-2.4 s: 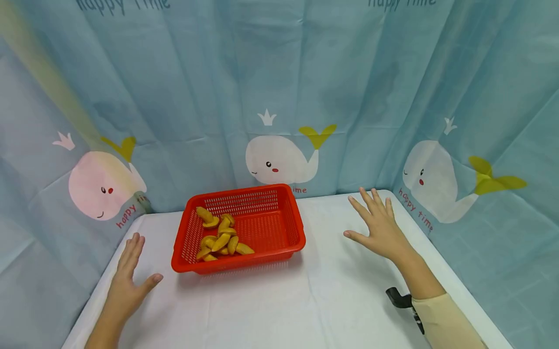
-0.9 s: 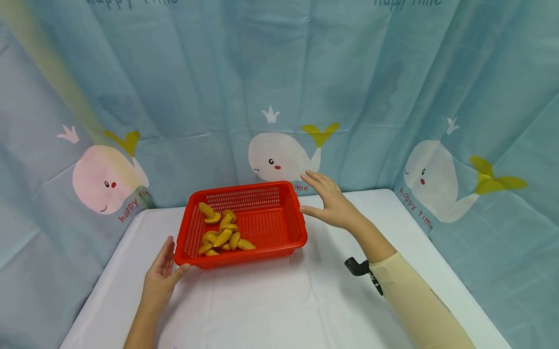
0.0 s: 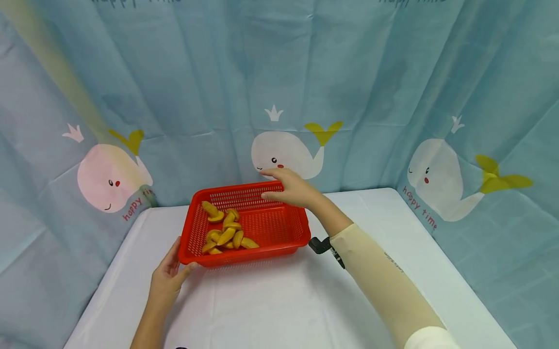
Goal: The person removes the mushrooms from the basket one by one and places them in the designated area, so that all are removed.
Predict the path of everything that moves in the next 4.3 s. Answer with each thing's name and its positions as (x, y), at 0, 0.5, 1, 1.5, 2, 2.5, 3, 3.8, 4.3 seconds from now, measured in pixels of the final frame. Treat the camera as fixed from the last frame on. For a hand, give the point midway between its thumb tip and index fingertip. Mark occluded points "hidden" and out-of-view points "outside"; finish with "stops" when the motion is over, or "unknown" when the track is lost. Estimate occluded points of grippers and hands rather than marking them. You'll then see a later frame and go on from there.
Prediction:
yellow mushroom: (228, 233) (228, 233) (228, 233) (228, 233) (228, 233) (228, 233) (228, 232) (228, 223) (239, 216)
right hand: (254, 185) (234, 196) (225, 206) (223, 214) (226, 222) (228, 227) (227, 227) (223, 217) (236, 208)

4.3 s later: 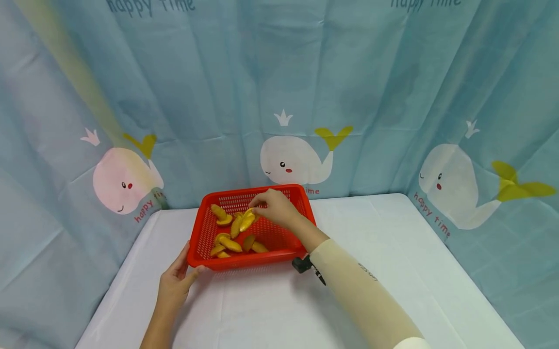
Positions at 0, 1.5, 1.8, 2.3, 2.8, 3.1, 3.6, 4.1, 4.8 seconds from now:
yellow mushroom: (248, 219) (318, 208) (324, 209) (329, 212) (330, 218) (328, 221) (330, 224) (334, 226) (335, 226)
right hand: (244, 211) (315, 199) (321, 200) (326, 204) (327, 210) (326, 212) (327, 215) stops

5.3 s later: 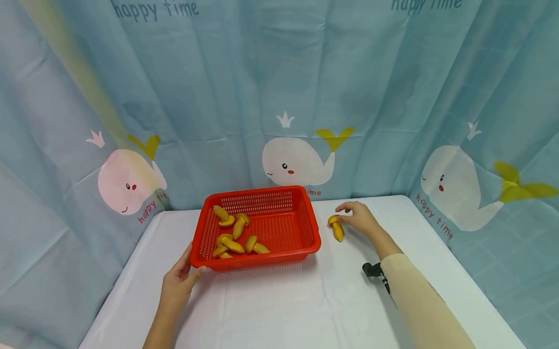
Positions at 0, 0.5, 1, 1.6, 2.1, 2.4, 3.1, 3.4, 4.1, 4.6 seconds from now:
right hand: (333, 215) (325, 200) (308, 189) (280, 182) (259, 188) (250, 192) (236, 202) (236, 205) (236, 215) (236, 216)

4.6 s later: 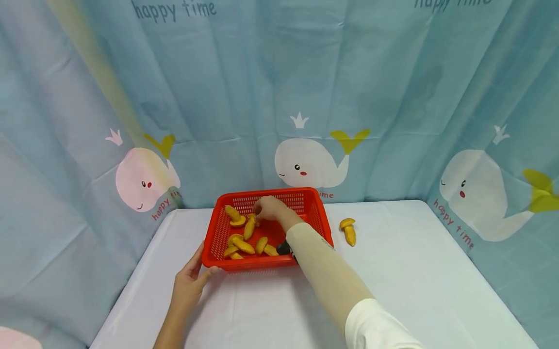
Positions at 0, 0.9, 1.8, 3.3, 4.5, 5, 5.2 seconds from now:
yellow mushroom: (251, 226) (252, 227) (251, 207) (303, 210) (348, 210) (361, 213) (365, 214)
right hand: (247, 216) (245, 217) (243, 197) (297, 196) (344, 199) (357, 200) (360, 201)

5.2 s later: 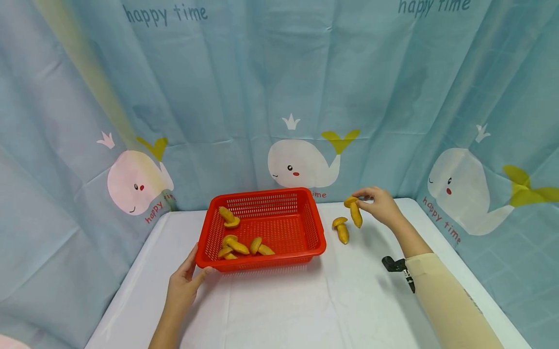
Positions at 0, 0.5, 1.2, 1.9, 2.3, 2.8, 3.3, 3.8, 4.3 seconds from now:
yellow mushroom: (355, 211) (359, 213) (361, 220) stops
right hand: (351, 200) (355, 203) (358, 210) (357, 213) (360, 213) (358, 209) (349, 205) (327, 204) (304, 204)

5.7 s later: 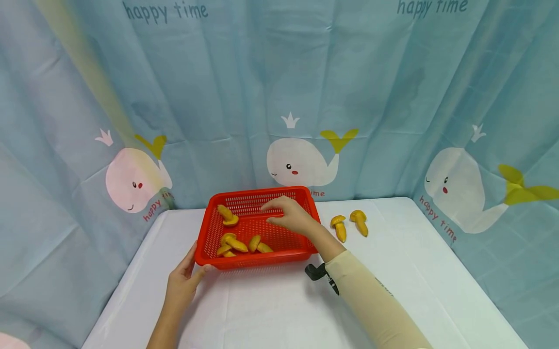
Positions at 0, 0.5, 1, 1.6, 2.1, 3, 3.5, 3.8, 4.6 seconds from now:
yellow mushroom: (259, 245) (259, 245) (259, 245) (259, 245) (259, 246) (258, 242) (256, 233) (262, 227) (299, 215)
right hand: (257, 217) (247, 222) (245, 230) (246, 239) (247, 245) (247, 237) (247, 226) (253, 219) (293, 206)

